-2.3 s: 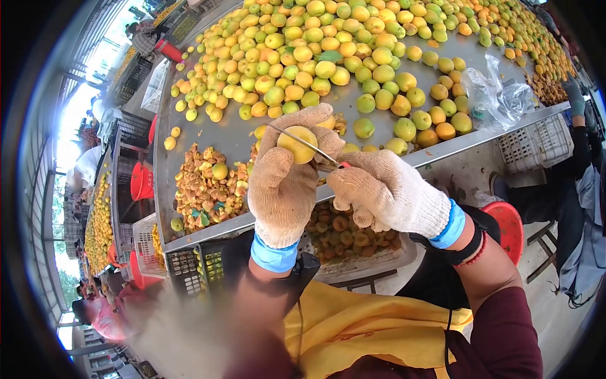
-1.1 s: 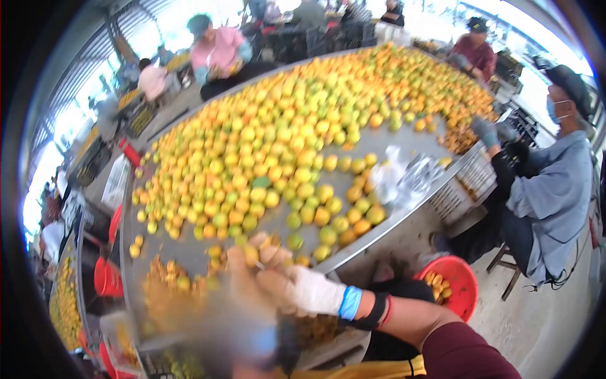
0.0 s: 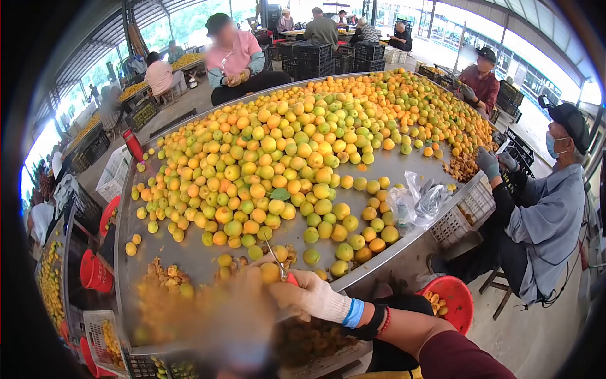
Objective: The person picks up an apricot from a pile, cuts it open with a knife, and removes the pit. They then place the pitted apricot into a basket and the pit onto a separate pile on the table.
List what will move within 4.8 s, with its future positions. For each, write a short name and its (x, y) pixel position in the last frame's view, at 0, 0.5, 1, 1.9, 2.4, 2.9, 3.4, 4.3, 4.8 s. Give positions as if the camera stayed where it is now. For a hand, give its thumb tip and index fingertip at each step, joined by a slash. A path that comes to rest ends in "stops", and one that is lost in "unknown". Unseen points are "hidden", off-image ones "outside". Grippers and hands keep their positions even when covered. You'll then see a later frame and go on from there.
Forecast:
red-handled curved knife: (285, 272) (296, 257) (288, 266) (295, 264) (301, 262) (292, 272) (305, 255) (321, 253) (324, 236)
yellow-orange apricot: (269, 273) (286, 278) (284, 287) (297, 295) (278, 278) (275, 290) (278, 282) (291, 290) (285, 290)
left hand: (257, 273)/(269, 266) (294, 287)/(282, 263) (298, 299)/(287, 274) (282, 290)/(287, 278) (260, 279)/(265, 266) (274, 285)/(288, 277) (275, 287)/(287, 275) (294, 289)/(303, 283) (287, 287)/(294, 283)
right hand: (275, 286)/(282, 297) (293, 256)/(287, 270) (281, 272)/(281, 283) (292, 266)/(279, 272) (293, 265)/(282, 272) (283, 284)/(282, 281) (291, 263)/(289, 259) (319, 235)/(304, 247) (312, 234)/(293, 233)

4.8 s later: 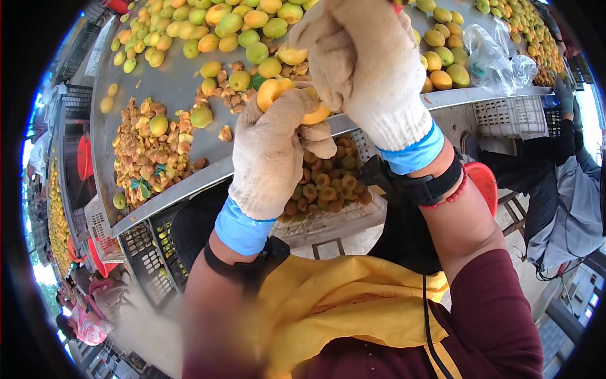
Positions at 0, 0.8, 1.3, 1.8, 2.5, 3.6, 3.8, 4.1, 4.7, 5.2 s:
red-handled curved knife: (395, 9) (370, 44) (395, 30) (358, 57) (294, 52) (438, 14) (462, 14) (464, 6) (380, 66) (343, 78)
yellow-orange apricot: (293, 100) (306, 99) (306, 103) (297, 105) (252, 75) (313, 177) hidden hidden hidden hidden
green apricot: hidden hidden hidden hidden hidden hidden hidden hidden (294, 47) (291, 77)
left hand: (297, 94)/(312, 90) (310, 92)/(329, 83) (305, 96)/(327, 93) (294, 92)/(311, 94) (262, 61)/(275, 60) (310, 171)/(302, 141) (309, 76)/(283, 54) outside (245, 40)/(315, 11) (244, 57)/(308, 31)
right hand: outside outside outside outside/(361, 25) (271, 68)/(285, 72) (426, 10)/(406, 18) (454, 8)/(428, 11) outside/(425, 4) (395, 65)/(360, 164) (339, 84)/(322, 158)

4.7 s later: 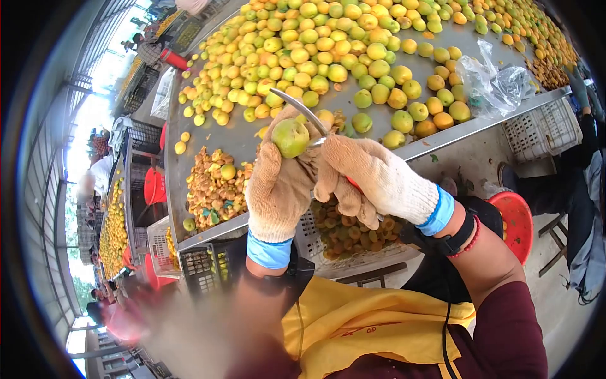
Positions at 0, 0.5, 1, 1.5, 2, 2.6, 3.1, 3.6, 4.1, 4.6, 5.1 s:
red-handled curved knife: (329, 140) (322, 148) (307, 131) (295, 141) (303, 158) (307, 161) (303, 162) (308, 165) (313, 162) (310, 157) (315, 159)
green apricot: (291, 138) (294, 151) (287, 140) (277, 145) (268, 132) (281, 136) (281, 138) (280, 144) (280, 142) (281, 138) (288, 141)
left hand: (264, 145)/(306, 109) (267, 148)/(307, 120) (272, 135)/(294, 119) (256, 136)/(287, 124) (237, 134)/(281, 104) (261, 143)/(291, 116) (268, 136)/(294, 121) (253, 137)/(300, 130) (263, 133)/(298, 129) (270, 135)/(302, 123) (265, 130)/(306, 124)
right hand: (328, 141)/(333, 193) (315, 153)/(317, 192) (305, 132)/(309, 181) (295, 148)/(299, 187) (298, 167)/(294, 181) (293, 175)/(294, 182) (293, 176)/(305, 185) (302, 177)/(321, 173) (308, 172)/(316, 157) (304, 171)/(323, 172) (311, 174)/(331, 173)

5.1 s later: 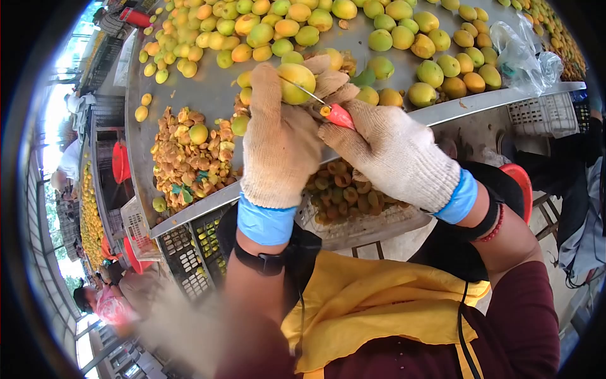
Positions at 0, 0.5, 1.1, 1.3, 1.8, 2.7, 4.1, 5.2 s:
red-handled curved knife: (332, 112) (334, 111) (329, 108) (334, 110) (338, 108) (327, 108) (323, 95) (316, 113)
green apricot: (294, 84) (286, 81) (293, 87) (290, 87) (301, 87) (285, 81) (278, 75) (285, 81)
left hand: (258, 66)/(322, 60) (249, 67)/(298, 63) (267, 75)/(306, 72) (259, 70)/(319, 67) (292, 71)/(313, 71) (237, 74)/(310, 60) (241, 69)/(284, 57) (253, 66)/(307, 71)
right hand: (330, 135)/(353, 133) (331, 134)/(357, 133) (335, 123)/(330, 105) (338, 122)/(333, 106) (344, 124)/(361, 121) (325, 123)/(322, 94) (313, 112)/(341, 112) (297, 134)/(309, 147)

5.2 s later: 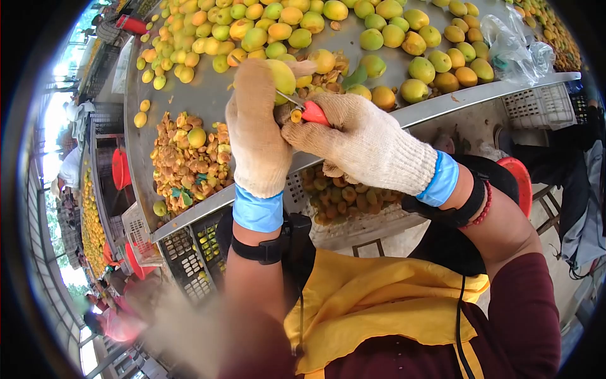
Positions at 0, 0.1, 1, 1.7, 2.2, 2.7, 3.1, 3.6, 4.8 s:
red-handled curved knife: (308, 111) (316, 105) (379, 33) (314, 73) (303, 70) (312, 71) (343, 79) (307, 74) (307, 68)
green apricot: (276, 81) (281, 82) (274, 85) (299, 114) (291, 94) (298, 104) (253, 108) (277, 107) (295, 114)
left hand: (245, 68)/(298, 71) (259, 70)/(294, 77) (298, 91)/(259, 56) (326, 123)/(308, 89) (283, 90)/(302, 96) (271, 94)/(302, 94) (219, 98)/(284, 74) (237, 96)/(265, 72) (265, 100)/(291, 79)
right hand: (289, 131)/(302, 145) (304, 123)/(323, 111) (351, 44)/(344, 62) (301, 88)/(305, 120) (287, 103)/(308, 97) (283, 101)/(295, 109) (324, 84)/(318, 112) (282, 84)/(292, 113) (289, 81)/(294, 113)

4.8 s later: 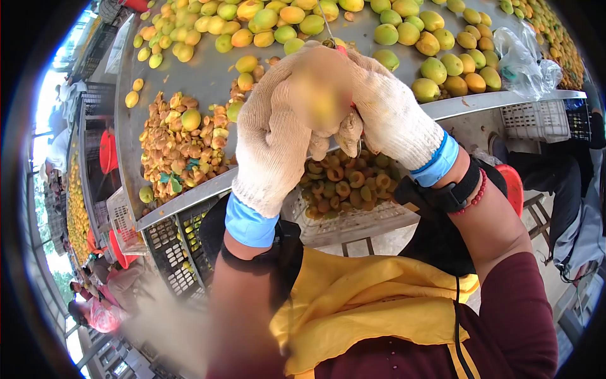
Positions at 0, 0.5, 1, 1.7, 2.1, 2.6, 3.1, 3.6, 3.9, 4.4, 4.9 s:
red-handled curved knife: (338, 49) (329, 63) (339, 72) (336, 81) (342, 81) (349, 83) (363, 62) (361, 32) (447, 30) (470, 31) (429, 85)
green apricot: (317, 98) (305, 104) (306, 103) (309, 111) (299, 108) (304, 107) (228, 94) (340, 183) hidden hidden hidden
golden apricot with orange blush: (335, 48) (335, 48) (335, 48) (335, 48) (335, 48) (335, 48) (335, 48) (335, 48) (335, 48) (345, 29) (320, 68)
left hand: (288, 77)/(313, 60) (322, 96)/(306, 61) (327, 111)/(312, 67) (333, 118)/(314, 77) (324, 118)/(317, 75) (323, 119)/(315, 74) (215, 87)/(259, 57) (368, 197)/(369, 178) (393, 184)/(373, 154) (363, 38)/(334, 26) (292, 78)/(324, 26)
right hand: (319, 59)/(313, 97) (306, 78)/(307, 95) (320, 77)/(317, 109) (315, 97)/(320, 124) (328, 95)/(323, 131) (317, 98)/(323, 125) (334, 82)/(338, 103) (345, 50)/(339, 55) (438, 24)/(418, 42) (465, 36)/(449, 43) (421, 118)/(394, 123)

